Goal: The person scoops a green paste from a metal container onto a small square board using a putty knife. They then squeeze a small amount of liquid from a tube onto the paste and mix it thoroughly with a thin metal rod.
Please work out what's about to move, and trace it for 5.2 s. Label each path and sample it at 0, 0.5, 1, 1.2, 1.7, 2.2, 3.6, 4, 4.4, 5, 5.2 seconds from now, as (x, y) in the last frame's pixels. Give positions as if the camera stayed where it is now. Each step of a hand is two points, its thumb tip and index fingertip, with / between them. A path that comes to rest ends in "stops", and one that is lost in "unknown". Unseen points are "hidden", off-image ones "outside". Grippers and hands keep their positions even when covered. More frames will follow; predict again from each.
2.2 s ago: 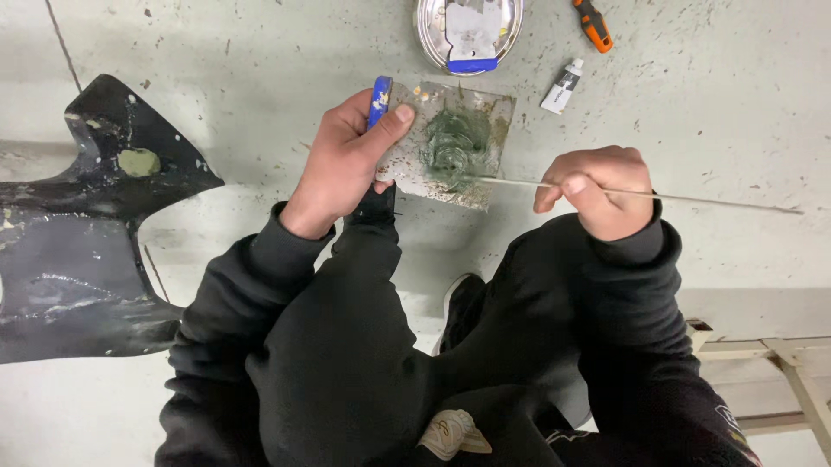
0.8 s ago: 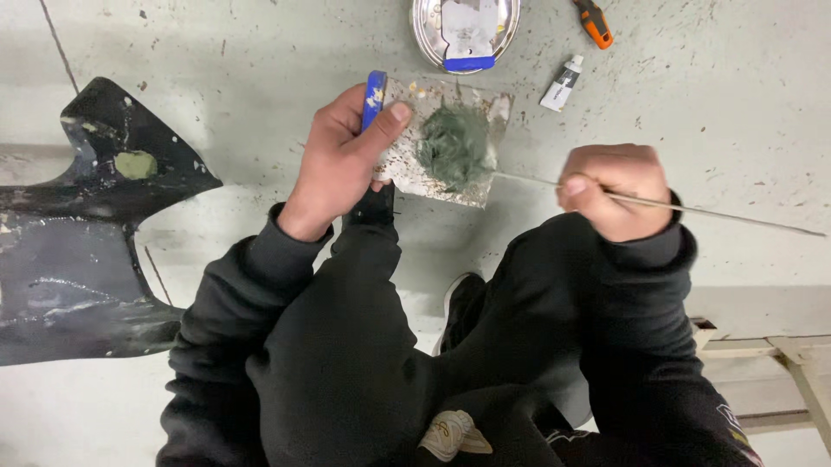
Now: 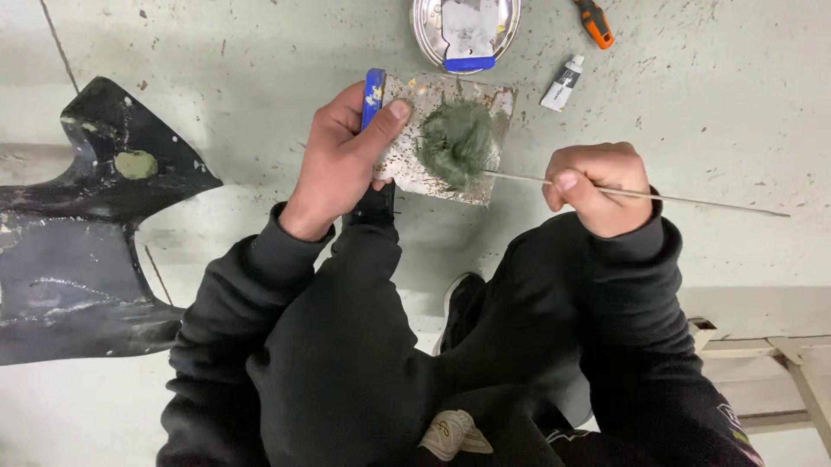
wide blue-handled putty knife with green paste: (439, 135) (423, 117) (432, 127) (426, 122) (436, 129) (433, 128) (443, 140) (436, 136) (438, 135) (440, 140) (446, 167)
thin metal rod: (618, 192) (625, 200) (607, 184) (623, 173) (610, 195) (628, 201) (642, 207) (659, 187) (612, 208) (636, 199) (627, 161)
left hand: (402, 103)/(391, 129) (382, 90)/(374, 119) (395, 97)/(386, 126) (387, 93)/(373, 124) (397, 98)/(400, 115) (394, 96)/(380, 127) (408, 107)/(396, 130) (396, 103)/(376, 134) (402, 102)/(386, 129) (407, 111)/(389, 135) (426, 131)/(400, 155)
right hand: (559, 167)/(558, 207) (579, 162)/(569, 201) (573, 150)/(553, 187) (617, 156)/(593, 186) (549, 174)/(543, 196) (563, 183)/(566, 203) (568, 188)/(566, 201) (619, 154)/(595, 190) (554, 188)/(548, 203) (593, 158)/(577, 194) (600, 146)/(595, 185)

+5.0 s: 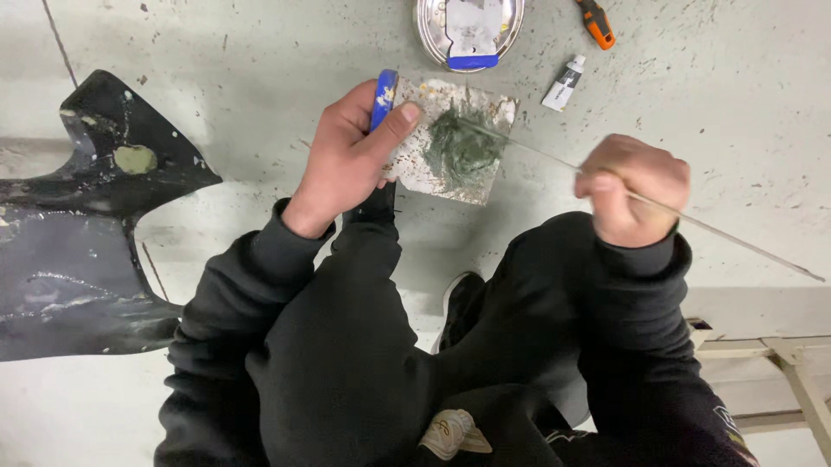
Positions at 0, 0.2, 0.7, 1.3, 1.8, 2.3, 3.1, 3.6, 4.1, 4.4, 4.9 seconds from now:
wide blue-handled putty knife with green paste: (444, 137) (450, 164) (444, 191) (440, 172) (444, 157) (445, 144) (443, 135) (435, 111) (433, 112) (425, 108) (425, 112)
thin metal rod: (639, 197) (630, 159) (609, 157) (641, 171) (624, 185) (627, 166) (632, 202) (596, 210) (564, 206) (580, 208) (602, 208)
left hand: (412, 108)/(393, 131) (430, 129)/(404, 152) (435, 141)/(420, 160) (428, 127)/(389, 145) (423, 115)/(395, 136) (419, 104)/(378, 130) (413, 95)/(384, 126) (392, 85)/(394, 109) (390, 83)/(378, 119) stops
right hand: (596, 156)/(579, 193) (603, 145)/(597, 184) (550, 154)/(564, 191) (606, 156)/(599, 186) (584, 162)/(570, 192) (608, 152)/(584, 182) (561, 183)/(561, 204) (544, 190)/(535, 197) (539, 188)/(537, 179) (547, 181)/(545, 187) (566, 175)/(565, 191)

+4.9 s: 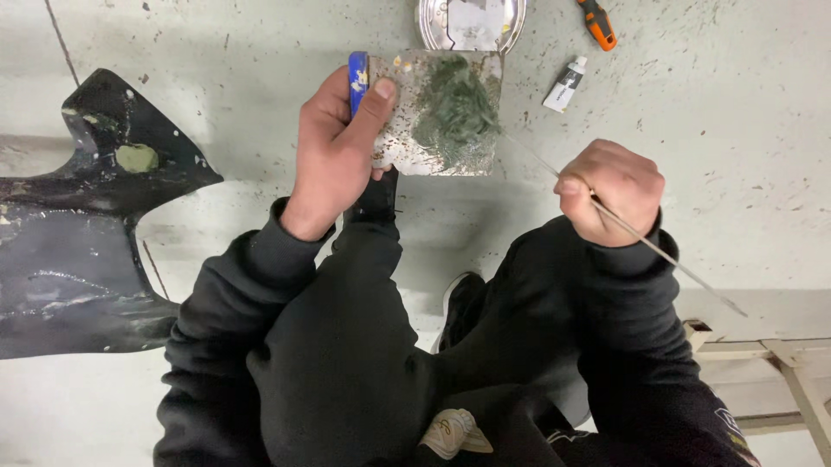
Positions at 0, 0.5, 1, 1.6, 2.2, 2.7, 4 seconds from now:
wide blue-handled putty knife with green paste: (427, 113) (437, 125) (442, 125) (437, 123) (434, 116) (431, 112) (423, 106)
thin metal rod: (604, 210) (593, 209) (587, 217) (585, 225) (583, 220) (612, 186) (624, 197)
left hand: (385, 83)/(382, 114) (396, 90)/(381, 125) (398, 92)/(399, 122) (395, 91)/(384, 125) (392, 83)/(381, 116) (386, 80)/(378, 116) (380, 74)/(371, 110)
right hand: (567, 176)/(566, 193) (564, 186)/(547, 185) (537, 192)/(525, 200) (531, 195)/(528, 207) (536, 190)/(529, 206) (587, 140)/(563, 208) (595, 179)/(574, 187)

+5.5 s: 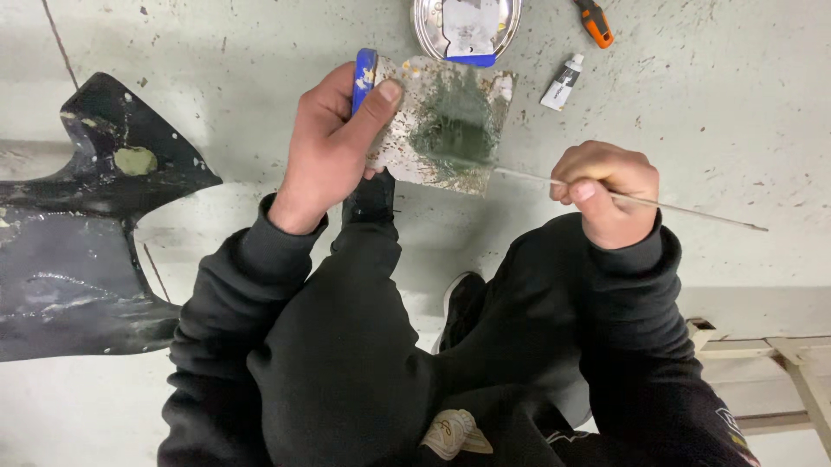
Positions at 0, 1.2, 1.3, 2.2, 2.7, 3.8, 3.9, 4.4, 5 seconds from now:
wide blue-handled putty knife with green paste: (434, 123) (434, 117) (435, 116) (433, 113) (432, 111) (432, 122) (432, 122) (431, 121) (412, 119)
thin metal rod: (601, 192) (609, 190) (609, 192) (597, 204) (601, 159) (631, 150) (635, 148) (632, 130) (636, 120)
left hand: (391, 85)/(376, 121) (391, 82)/(373, 119) (392, 82)/(381, 116) (391, 79)/(373, 113) (386, 74)/(367, 114) (390, 84)/(382, 118) (387, 85)/(384, 117) (389, 86)/(379, 120) (367, 83)/(361, 116)
right hand: (573, 181)/(560, 190) (580, 173)/(573, 166) (582, 175)/(575, 168) (558, 196)/(558, 185) (581, 141)/(556, 178) (580, 149)/(564, 151) (583, 141)/(571, 160) (582, 111)/(572, 182) (527, 149)/(528, 171)

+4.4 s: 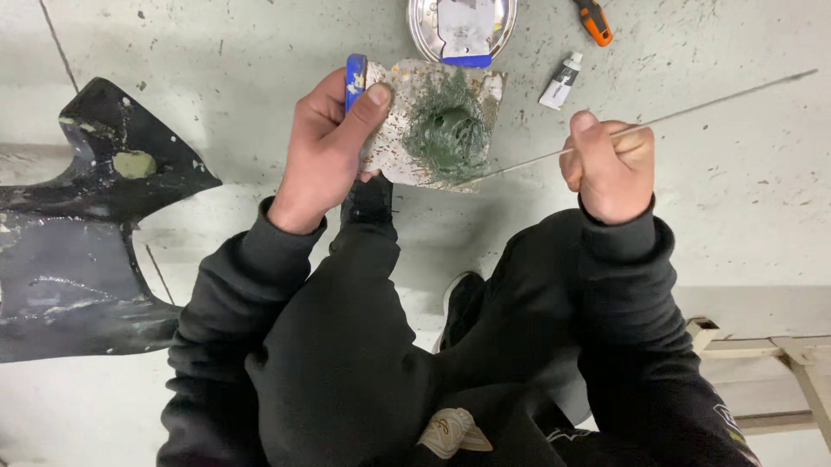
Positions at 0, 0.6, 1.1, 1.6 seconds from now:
wide blue-handled putty knife with green paste: (425, 123) (406, 121) (342, 116) (309, 136)
thin metal rod: (630, 130) (634, 119) (485, 53) (512, 35)
left hand: (382, 88)/(372, 122) (360, 85)/(355, 118) (290, 97)/(297, 131) (258, 123)/(271, 144)
right hand: (579, 110)/(570, 182) (524, 149)/(525, 172) (497, 35)/(480, 63) (521, 18)/(514, 55)

